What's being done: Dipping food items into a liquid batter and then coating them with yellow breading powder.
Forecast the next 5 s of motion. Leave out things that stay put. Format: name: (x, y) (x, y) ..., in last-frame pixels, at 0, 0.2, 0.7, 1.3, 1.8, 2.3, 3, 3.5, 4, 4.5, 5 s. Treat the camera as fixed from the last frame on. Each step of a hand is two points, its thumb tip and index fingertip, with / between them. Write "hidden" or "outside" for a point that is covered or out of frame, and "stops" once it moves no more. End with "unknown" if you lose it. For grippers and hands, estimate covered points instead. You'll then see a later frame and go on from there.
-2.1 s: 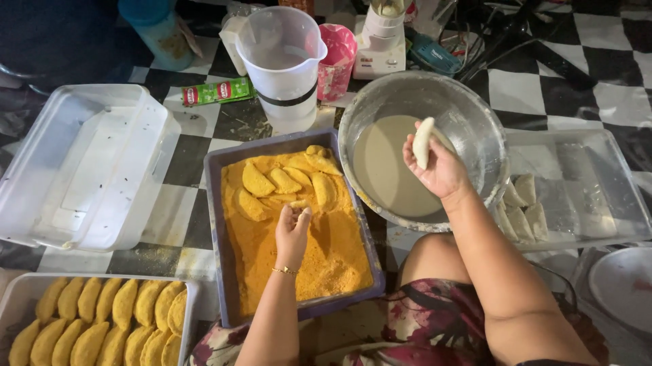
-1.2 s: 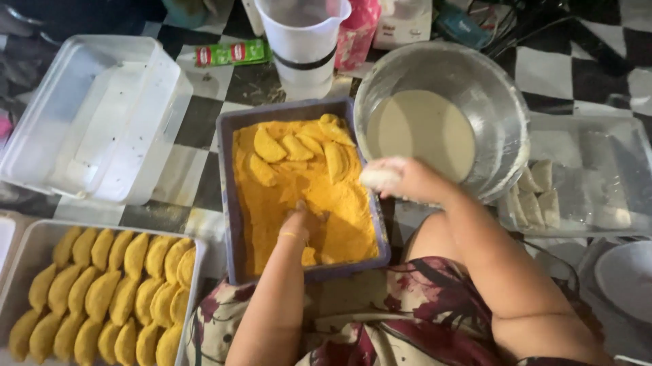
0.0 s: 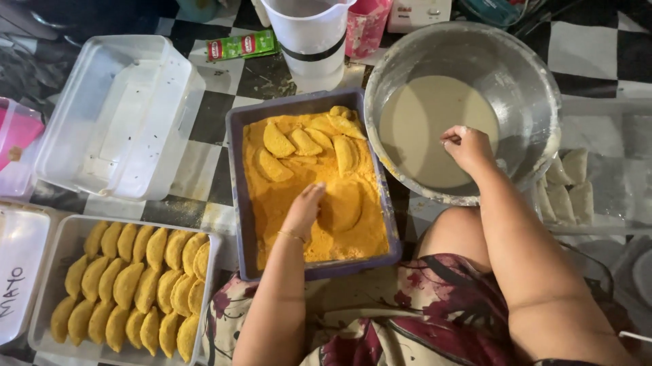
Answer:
half-moon dumpling: (344, 206) (355, 202) (340, 212) (289, 198) hidden hidden (307, 215) stops
yellow breaded dumpling: (346, 126) (346, 126) (346, 126) (346, 126) (356, 130) (361, 132) (373, 175) (425, 178) (414, 159) (408, 162) (397, 166)
left hand: (330, 189)/(326, 191) (360, 226)/(343, 206) (312, 185)/(302, 187) (309, 209)/(278, 186) (356, 145)/(354, 126) (362, 147)/(351, 128) (371, 182)/(369, 176) (427, 176)/(424, 164) (410, 157)/(412, 149) (400, 158)/(402, 150) (395, 168)/(390, 154)
right hand: (446, 147)/(443, 141) (447, 149)/(443, 143) (444, 151)/(443, 145) (445, 154)/(452, 141) (436, 155)/(437, 148) (425, 159)/(421, 159) (469, 129)/(469, 107) (484, 165)/(456, 149) (488, 173)/(458, 154) (439, 157)/(436, 143) (467, 145)/(456, 123)

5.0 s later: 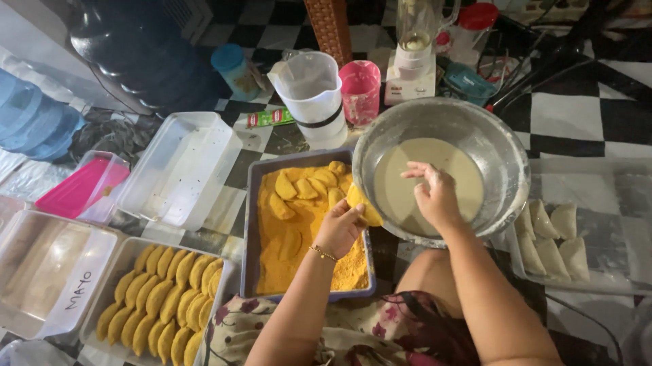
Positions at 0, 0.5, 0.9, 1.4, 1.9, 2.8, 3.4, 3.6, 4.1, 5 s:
yellow breaded dumpling: (363, 205) (363, 204) (321, 249) (320, 240) (316, 238) (285, 232) (264, 228) stops
half-moon dumpling: (575, 257) (575, 257) (575, 257) (575, 257) (575, 257) (575, 257) (596, 255) (531, 180) (432, 172) (418, 180)
left hand: (360, 207)/(359, 196) (355, 207)/(357, 199) (323, 257)/(321, 251) (322, 249)/(322, 232) (316, 246)/(317, 237) (303, 244)/(291, 232) (313, 228)/(305, 218) (314, 230)/(310, 218) (312, 224)/(310, 216) (317, 231)/(316, 222)
right hand: (420, 190)/(410, 173) (399, 205)/(376, 188) (421, 189)/(414, 170) (417, 193)/(411, 177) (416, 194)/(414, 181) (471, 182)/(472, 169) (592, 244)/(601, 246) (518, 185)/(533, 174) (430, 185)/(438, 172) (412, 179)/(411, 167)

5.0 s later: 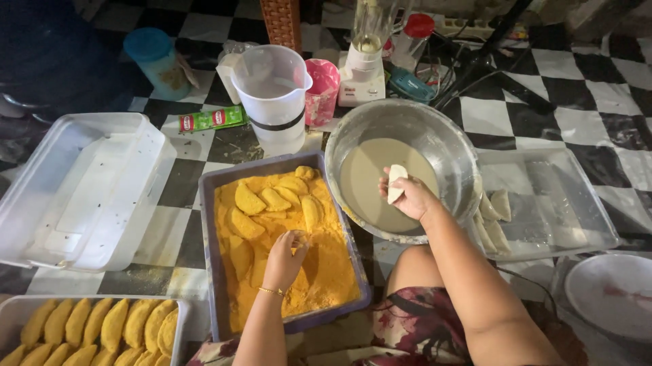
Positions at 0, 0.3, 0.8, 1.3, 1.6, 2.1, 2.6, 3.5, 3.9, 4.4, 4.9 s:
half-moon dumpling: (396, 183) (392, 176) (398, 187) (319, 263) (306, 256) (322, 251) (320, 260) (285, 219) (285, 219) (294, 183) (292, 175)
half-moon dumpling: (501, 204) (501, 204) (501, 204) (501, 204) (507, 208) (515, 215) (423, 166) (403, 177) (390, 172) (404, 178) (328, 263)
left hand: (306, 247)/(302, 237) (310, 248)/(305, 240) (327, 273)/(313, 252) (293, 238)/(297, 251) (307, 273)/(299, 255) (305, 238)/(305, 236) (325, 273)/(318, 257) (279, 219)/(265, 207) (294, 227)/(277, 223) (294, 220)/(281, 213) (305, 237)/(307, 248)
right hand: (393, 182)/(387, 171) (383, 192)/(382, 172) (401, 179)/(398, 168) (328, 237)/(328, 232) (438, 170)/(438, 164) (504, 215)/(521, 221) (426, 170)/(428, 160) (397, 160)/(396, 166) (388, 166)/(383, 165) (401, 185)/(402, 168) (330, 244)/(331, 240)

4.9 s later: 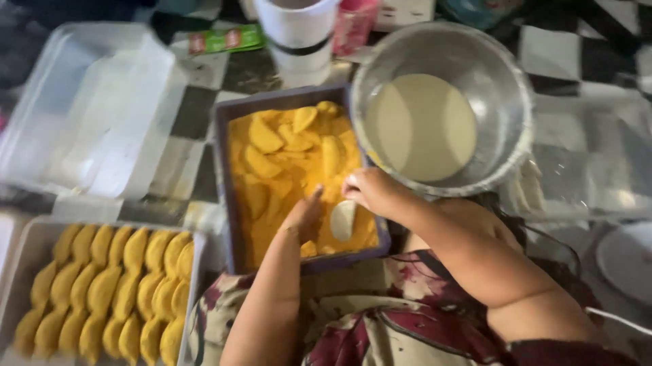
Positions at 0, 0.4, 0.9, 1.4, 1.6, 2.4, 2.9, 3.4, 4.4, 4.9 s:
half-moon dumpling: (343, 219) (329, 203) (344, 195) (344, 208) (322, 167) (339, 119) stops
half-moon dumpling: hidden (534, 201) (547, 196) (422, 148) (426, 128) (430, 132) (454, 136) (353, 218) (343, 201) (344, 206)
half-moon dumpling: hidden hidden hidden hidden hidden hidden hidden hidden (561, 139) (428, 142)
left hand: (321, 189)/(322, 200) (335, 214)/(317, 199) (344, 214)/(334, 203) (348, 227)/(341, 213) (322, 182)/(319, 164) (345, 202)/(337, 189) (332, 215)/(321, 204) (325, 186)/(322, 201) (350, 221)/(334, 210) (337, 197)/(329, 188)
right hand: (347, 200)/(348, 195) (540, 167)/(541, 160) (546, 187)/(548, 192) (420, 150)/(421, 144) (428, 136)/(429, 128) (429, 127)/(421, 117) (453, 141)/(458, 132) (364, 191)/(355, 192) (565, 138)/(570, 131) (427, 147)/(429, 136)

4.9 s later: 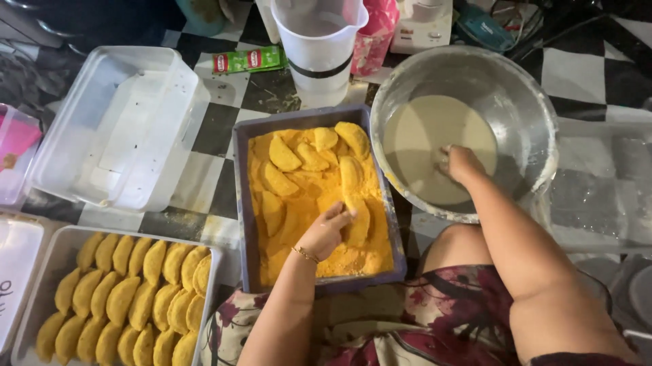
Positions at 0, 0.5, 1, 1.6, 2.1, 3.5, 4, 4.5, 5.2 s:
half-moon dumpling: (357, 221) (327, 182) (329, 185) (342, 223) (333, 165) stops
half-moon dumpling: (444, 159) (437, 147) (448, 146) (450, 157) (461, 157) (354, 223) (342, 227) (350, 225) (269, 149)
half-moon dumpling: hidden hidden hidden hidden hidden (539, 220) (539, 148) (460, 137) (446, 145)
left hand: (350, 212)/(342, 202) (328, 192)/(318, 192) (333, 189)/(318, 188) (345, 227)/(338, 220) (329, 190)/(312, 171) (338, 213)/(338, 215) (338, 211)/(332, 208) (358, 241)/(344, 213) (303, 189)/(285, 177)
right hand: (443, 164)/(446, 152) (443, 136)/(441, 143) (445, 137)/(440, 141) (445, 141)/(439, 139) (456, 153)/(461, 152) (539, 226)/(544, 220) (537, 148)/(539, 142) (460, 148)/(466, 141) (450, 137)/(442, 133)

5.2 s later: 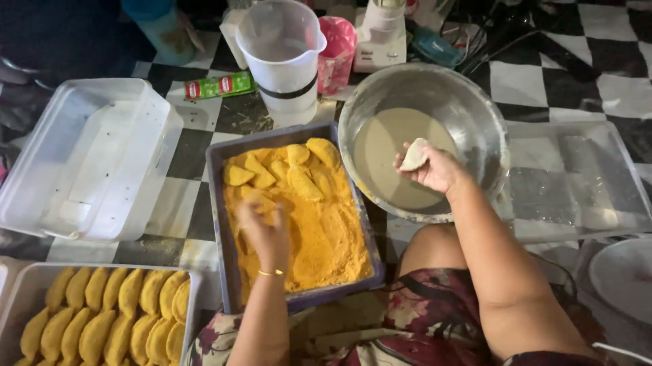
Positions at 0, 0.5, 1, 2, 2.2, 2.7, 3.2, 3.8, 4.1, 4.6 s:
half-moon dumpling: (414, 155) (450, 167) (348, 228) (331, 239) (333, 227) (298, 216) hidden hidden hidden hidden
half-moon dumpling: hidden hidden hidden (533, 183) (535, 141) (414, 157) (421, 154) (401, 168) (397, 163) (407, 154)
left hand: (282, 207)/(262, 197) (343, 252)/(326, 227) (327, 215)/(325, 232) (335, 232)/(320, 224) (347, 253)/(327, 234) (311, 231)/(301, 220) (285, 226)/(260, 208) (308, 218)/(294, 203) (312, 220)/(295, 205) (314, 226)/(301, 209)
right hand: (416, 147)/(409, 144) (442, 164)/(452, 162) (351, 218)/(349, 213) (541, 167)/(553, 170) (545, 134)/(546, 135) (413, 164)/(418, 154) (411, 150)/(421, 146) (396, 171)/(398, 163) (397, 153)/(394, 151) (400, 155)/(397, 146)

